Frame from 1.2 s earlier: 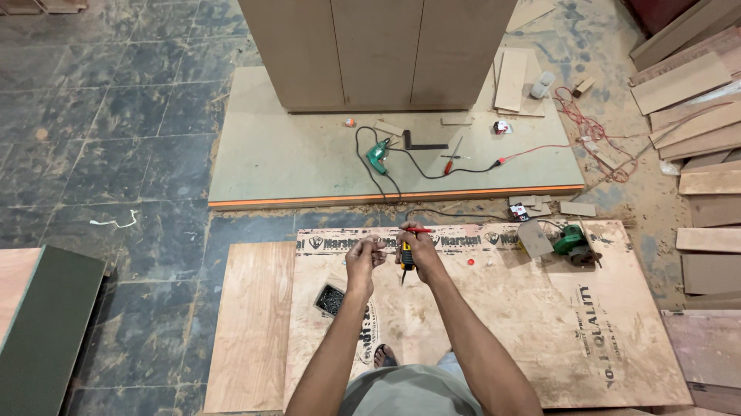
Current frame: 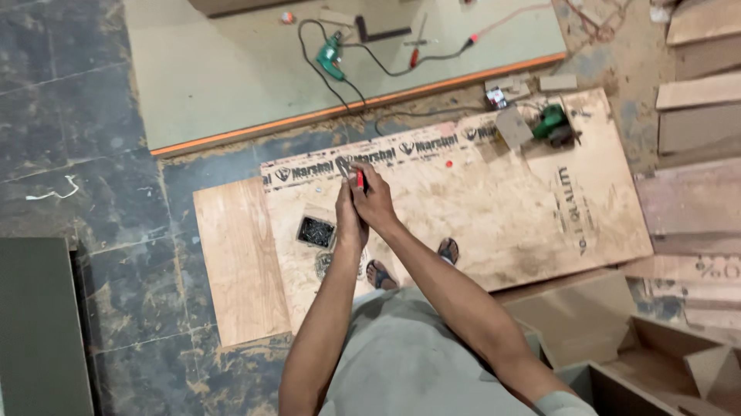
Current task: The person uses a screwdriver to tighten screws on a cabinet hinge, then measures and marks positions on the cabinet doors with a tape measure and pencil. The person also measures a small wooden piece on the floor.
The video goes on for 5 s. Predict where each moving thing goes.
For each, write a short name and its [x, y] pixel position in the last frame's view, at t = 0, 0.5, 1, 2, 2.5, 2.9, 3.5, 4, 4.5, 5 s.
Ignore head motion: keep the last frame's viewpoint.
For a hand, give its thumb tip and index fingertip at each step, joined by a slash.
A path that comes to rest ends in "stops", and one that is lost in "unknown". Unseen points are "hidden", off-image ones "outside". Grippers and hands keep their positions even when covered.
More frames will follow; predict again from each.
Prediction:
yellow and black tape measure: hidden [434, 127] [426, 86] [415, 30] [404, 28] [397, 20] [397, 29] [410, 19] [396, 20] [398, 19]
red pencil: [360, 180] [477, 110] [522, 119] [487, 15] outside outside [413, 14] [425, 11] [436, 1] outside
left hand: [344, 183]/[361, 177] [429, 107]/[438, 118] [430, 103]/[426, 108] [423, 28]/[419, 31] [408, 21]/[405, 25] [399, 16]/[395, 17] [400, 25]/[395, 25] [414, 18]/[407, 10] [399, 22]/[397, 16] [400, 21]/[400, 15]
right hand: [355, 179]/[354, 164] [468, 102]/[469, 93] [517, 116]/[519, 120] [482, 17]/[489, 22] outside unknown

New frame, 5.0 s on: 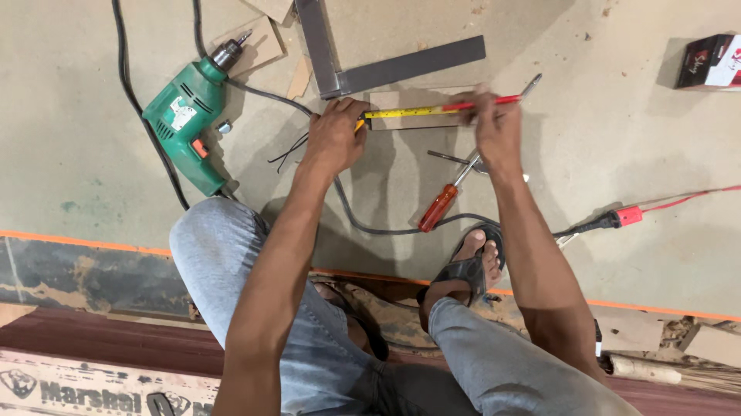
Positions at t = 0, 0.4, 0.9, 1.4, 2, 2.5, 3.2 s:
red pencil: [482, 103] [463, 127] stops
right hand: [481, 90]/[458, 99] [445, 122]/[444, 115] [448, 128]/[442, 119] [447, 129]/[440, 121] stops

